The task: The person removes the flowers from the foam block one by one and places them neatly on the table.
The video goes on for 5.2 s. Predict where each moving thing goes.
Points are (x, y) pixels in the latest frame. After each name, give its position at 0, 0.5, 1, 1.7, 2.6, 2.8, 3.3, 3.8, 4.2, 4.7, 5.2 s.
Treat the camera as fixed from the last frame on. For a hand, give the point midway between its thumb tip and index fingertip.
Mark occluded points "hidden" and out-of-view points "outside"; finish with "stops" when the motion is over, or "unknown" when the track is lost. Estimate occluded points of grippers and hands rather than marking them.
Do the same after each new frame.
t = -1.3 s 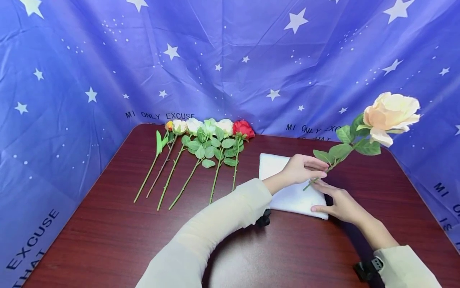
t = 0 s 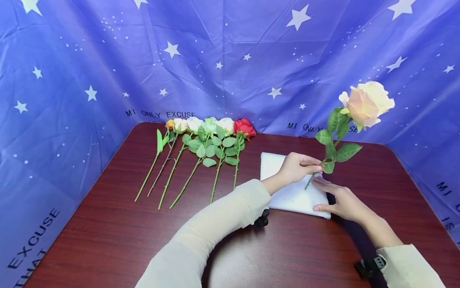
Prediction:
peach rose with leafy stem: (339, 140) (330, 138) (324, 133) (292, 123) (255, 155) (253, 159) stops
left hand: (326, 166) (326, 165) (325, 160) (297, 150) (256, 176) (253, 180) (255, 179) stops

